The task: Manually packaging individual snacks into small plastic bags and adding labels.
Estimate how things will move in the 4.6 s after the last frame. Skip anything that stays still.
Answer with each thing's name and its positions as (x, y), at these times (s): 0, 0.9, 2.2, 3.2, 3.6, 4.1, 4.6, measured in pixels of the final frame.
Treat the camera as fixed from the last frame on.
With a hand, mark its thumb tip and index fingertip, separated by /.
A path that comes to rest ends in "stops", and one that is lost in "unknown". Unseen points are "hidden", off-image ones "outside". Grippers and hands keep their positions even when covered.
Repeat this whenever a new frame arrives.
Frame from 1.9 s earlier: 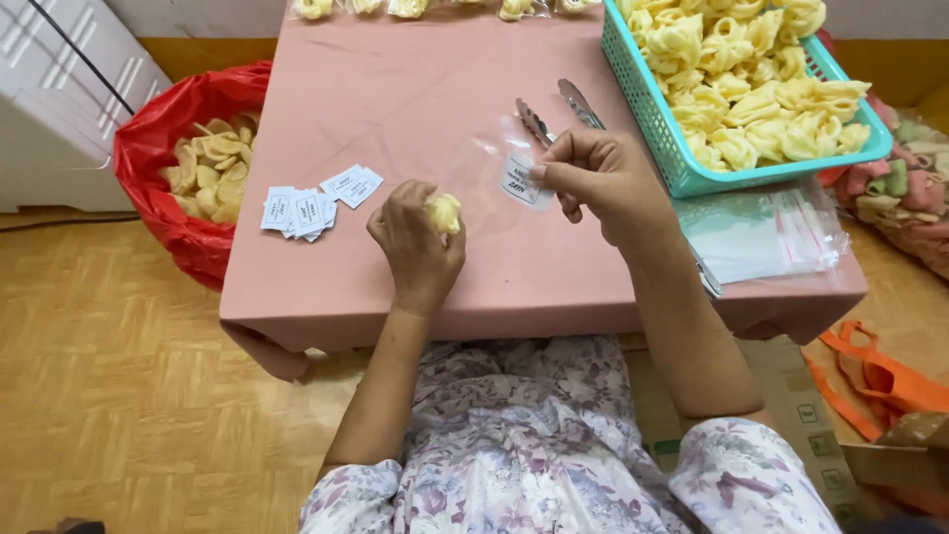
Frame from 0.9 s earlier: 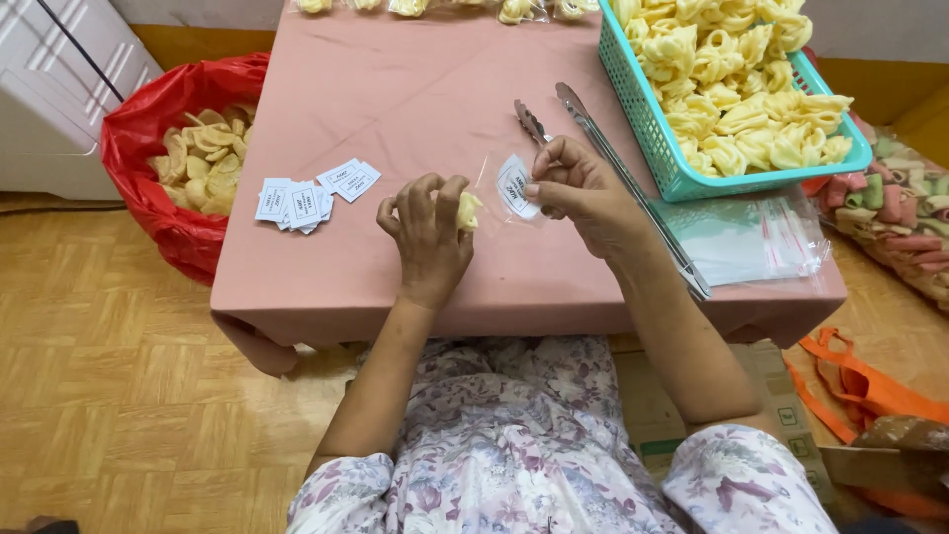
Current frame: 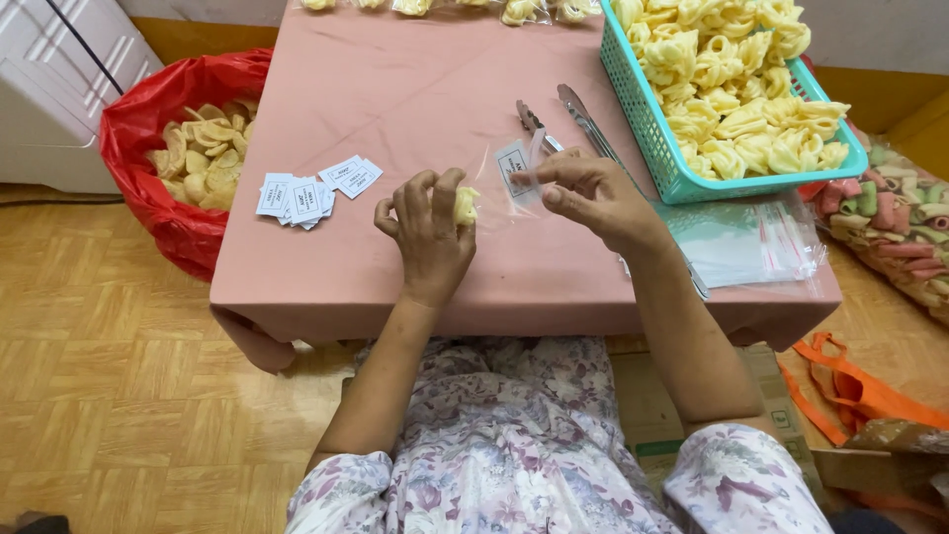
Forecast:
clear plastic bag with yellow snack: (477, 200) (474, 228) (481, 235) (474, 227) stops
white printed paper label: (516, 169) (499, 206) (501, 213) (486, 198) (484, 198) (486, 205) (492, 208)
left hand: (460, 218)/(459, 171) (485, 206)/(470, 150) (484, 233)/(466, 161) (492, 236)/(465, 160) (491, 233)/(462, 162) (494, 235)/(467, 165) (495, 239)/(474, 170)
right hand: (537, 197)/(526, 182) (508, 200)/(502, 187) (515, 205)/(509, 199) (506, 212)/(496, 201) (504, 209)/(500, 196) (506, 203)/(498, 188) (506, 203)/(498, 196)

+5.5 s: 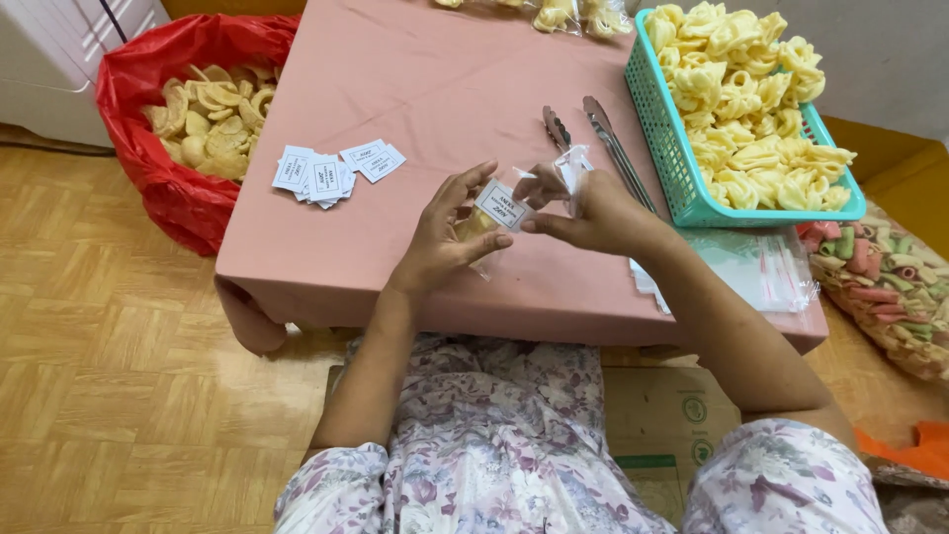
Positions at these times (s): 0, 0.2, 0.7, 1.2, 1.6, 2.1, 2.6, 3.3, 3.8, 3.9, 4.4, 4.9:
clear plastic bag with yellow snack: (486, 223) (476, 222) (481, 235) (483, 234) (485, 233) (485, 242) (481, 245) (496, 230) (499, 228) (498, 226) (492, 234) (488, 241)
white printed paper label: (503, 205) (487, 206) (484, 216) (484, 217) (485, 217) (483, 226) (484, 228) (513, 219) (521, 209) (516, 204) (508, 199) (505, 221)
left hand: (511, 237)/(493, 164) (501, 233)/(492, 173) (489, 241)/(488, 184) (488, 241)/(487, 189) (489, 243)/(488, 190) (491, 251)/(487, 200) (491, 251)/(487, 201) (512, 253)/(505, 180) (503, 251)/(498, 175) (505, 250)/(501, 179) (491, 211)/(503, 179) (493, 200)/(503, 187)
right hand: (520, 237)/(520, 200) (504, 259)/(509, 208) (505, 246)/(502, 224) (506, 243)/(503, 225) (507, 244)/(505, 228) (526, 254)/(511, 252) (534, 260)/(504, 257) (533, 230)/(531, 213) (546, 219)/(536, 215) (544, 218)/(532, 213) (522, 213)/(521, 190) (518, 218)/(511, 212)

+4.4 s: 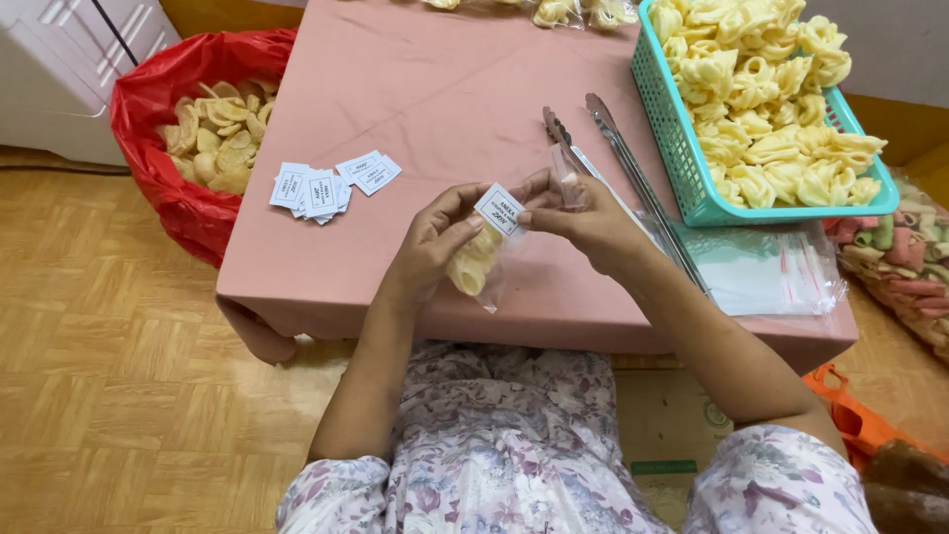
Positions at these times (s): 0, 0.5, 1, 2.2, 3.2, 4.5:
clear plastic bag with yellow snack: (485, 245) (481, 253) (479, 253) (485, 247) (488, 226) (511, 170)
white printed paper label: (500, 209) (497, 232) (493, 238) (498, 236) (501, 208) (520, 165)
left hand: (482, 222)/(494, 189) (483, 212)/(493, 197) (484, 212)/(491, 193) (496, 209)/(495, 188) (482, 215)/(475, 174) (536, 148)/(540, 128)
right hand: (515, 223)/(513, 198) (511, 228)/(505, 222) (506, 239)/(503, 226) (522, 254)/(518, 239) (513, 213)/(512, 199) (541, 173)/(538, 162)

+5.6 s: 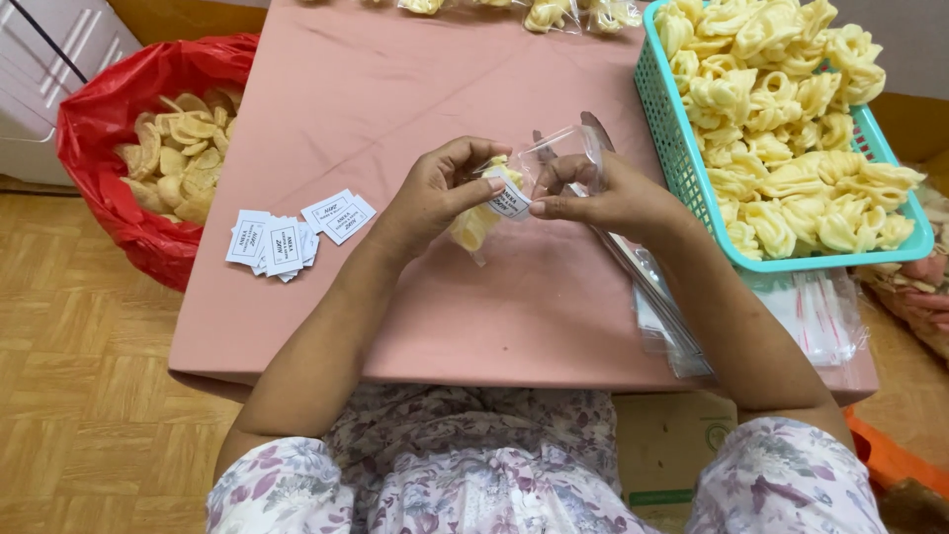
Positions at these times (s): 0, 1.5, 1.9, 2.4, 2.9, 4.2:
clear plastic bag with yellow snack: (491, 205) (471, 219) (466, 218) (465, 214) (492, 164) (492, 204)
white printed paper label: (509, 199) (493, 207) (488, 203) (480, 202) (499, 145) (484, 161)
left hand: (508, 190)/(513, 152) (505, 182)/(514, 168) (493, 166)/(503, 155) (485, 187)/(501, 145) (495, 188)/(495, 114) (462, 186)/(500, 151)
right hand: (529, 211)/(531, 200) (511, 209)/(509, 201) (516, 211)/(514, 203) (499, 199)/(500, 180) (504, 203)/(507, 135) (516, 173)/(517, 141)

